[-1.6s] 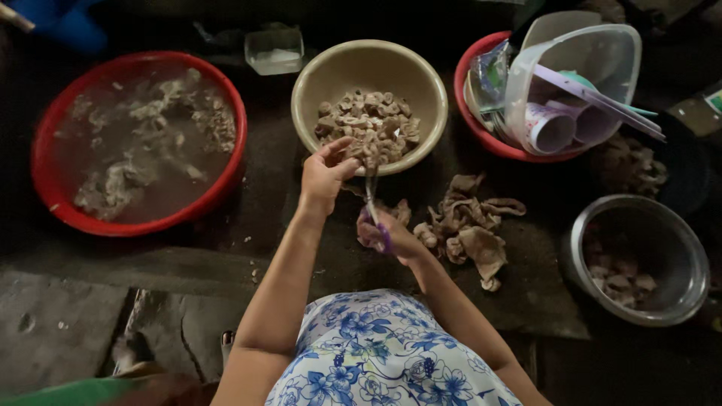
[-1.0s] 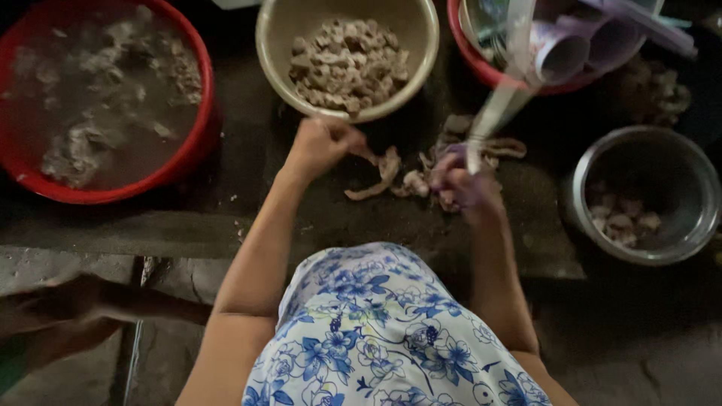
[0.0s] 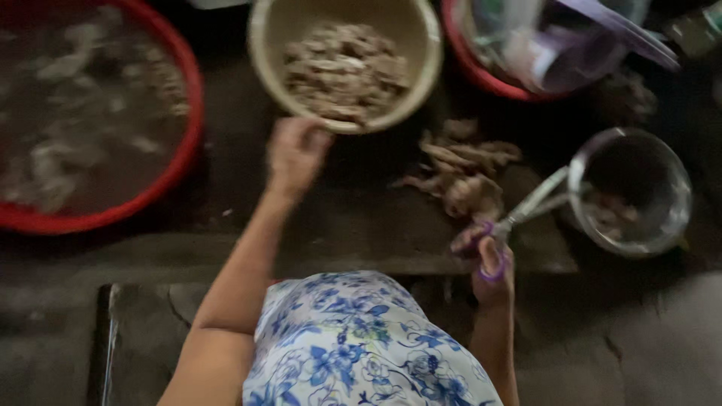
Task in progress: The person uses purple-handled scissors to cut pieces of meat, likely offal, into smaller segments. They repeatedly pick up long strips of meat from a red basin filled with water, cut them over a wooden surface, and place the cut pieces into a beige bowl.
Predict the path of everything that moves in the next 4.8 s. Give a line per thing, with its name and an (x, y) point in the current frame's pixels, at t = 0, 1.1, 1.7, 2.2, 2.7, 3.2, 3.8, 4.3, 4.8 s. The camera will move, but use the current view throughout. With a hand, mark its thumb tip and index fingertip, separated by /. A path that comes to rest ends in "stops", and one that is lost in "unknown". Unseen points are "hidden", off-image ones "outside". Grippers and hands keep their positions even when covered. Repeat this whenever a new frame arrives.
purple-handled scissors: (503, 228) (345, 213) (353, 213) (445, 253) (491, 263) (483, 265) (434, 250) (423, 234) (417, 235)
large flat piece of offal: hidden (130, 143) (324, 131) (409, 225) (409, 225) (428, 233) (468, 147) (452, 184) (448, 182)
stringy strip of offal: hidden hidden (204, 131) (348, 175) (526, 151) hidden hidden hidden hidden
left hand: (321, 139)/(317, 127) (121, 138)/(114, 121) (292, 132)/(294, 105) (340, 179)/(332, 158) (516, 162)/(520, 126) (414, 221)/(440, 205) (470, 158)/(462, 145) (435, 203)/(424, 187) (425, 184)/(410, 181)
right hand: (490, 241)/(476, 234) (322, 229)/(328, 226) (325, 230)/(329, 226) (416, 260)/(415, 262) (465, 266)/(461, 265) (477, 292)/(445, 268) (450, 275)/(402, 267) (413, 255)/(401, 241) (408, 255)/(398, 254)

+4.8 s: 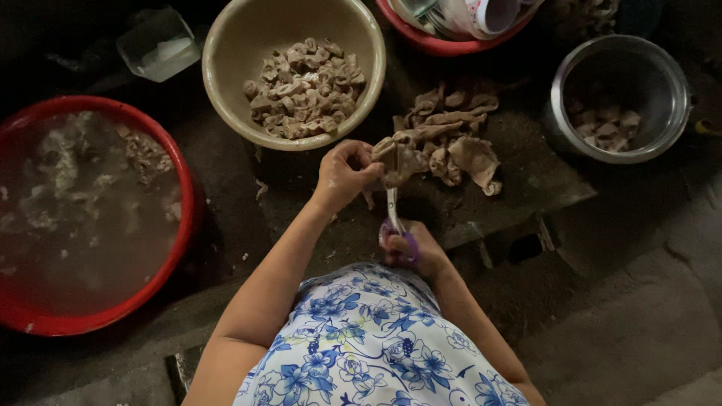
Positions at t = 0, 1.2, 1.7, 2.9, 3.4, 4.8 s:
purple-handled scissors: (393, 218) (432, 216) (408, 231) (378, 228) (373, 211) (388, 222)
large flat piece of offal: (397, 158) (371, 132) (384, 149) (353, 148) (351, 178) (370, 172)
left hand: (380, 168)/(365, 170) (383, 155)/(380, 136) (361, 137)/(369, 137) (338, 138)/(343, 136) (357, 182)/(353, 174) (366, 151)/(370, 147)
right hand: (388, 241)/(384, 242) (425, 242)/(410, 241) (388, 262)/(395, 244) (379, 261)/(375, 252) (323, 259)/(319, 258) (383, 222)/(379, 220)

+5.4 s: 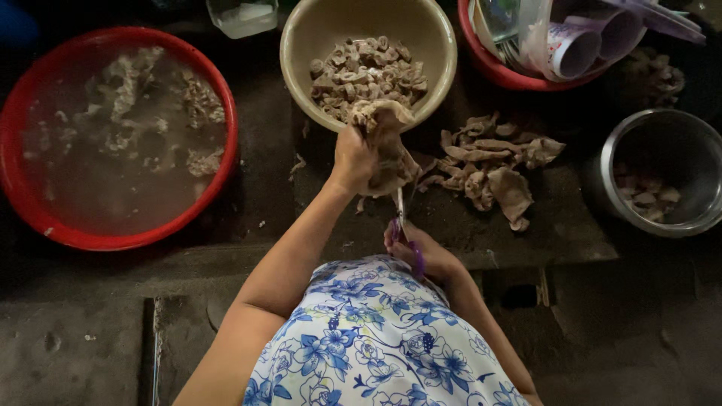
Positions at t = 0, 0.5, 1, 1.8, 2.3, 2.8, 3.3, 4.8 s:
purple-handled scissors: (402, 221) (396, 213) (389, 211) (397, 214) (394, 211) (413, 198) (408, 194) (379, 171)
large flat piece of offal: (386, 147) (380, 147) (372, 151) (385, 157) (395, 158) (407, 171) (383, 146) (349, 129)
left hand: (378, 126)/(384, 115) (367, 116)/(365, 118) (347, 115)/(344, 117) (368, 127)/(367, 129) (394, 125)/(390, 123) (408, 186)/(399, 167) (377, 150)/(383, 137) (353, 139)/(354, 118)
right hand: (390, 250)/(389, 239) (386, 246)/(396, 238) (380, 246)/(393, 244) (381, 239)/(393, 237) (400, 248)/(385, 243) (425, 214)/(389, 220) (403, 224)/(395, 229) (365, 200)/(378, 197)

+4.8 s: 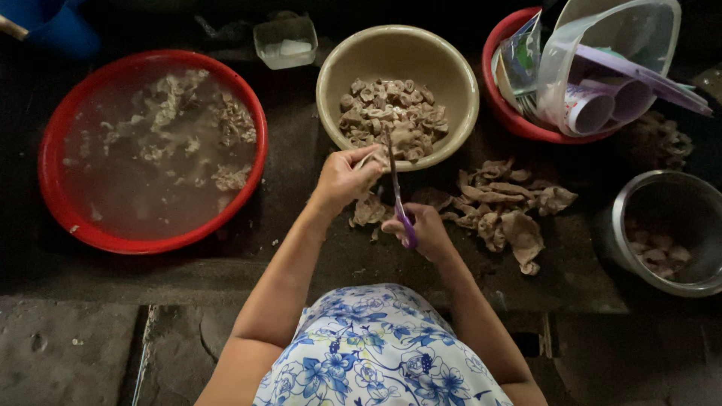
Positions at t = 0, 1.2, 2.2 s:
purple-handled scissors: (398, 201) (384, 195) (395, 202)
large flat piece of offal: (376, 159) (376, 162) (380, 135)
left hand: (378, 168)/(381, 150) (361, 169)/(369, 150) (390, 143)/(371, 123)
right hand: (382, 227)/(394, 225) (368, 230)/(382, 219) (381, 215)/(387, 218)

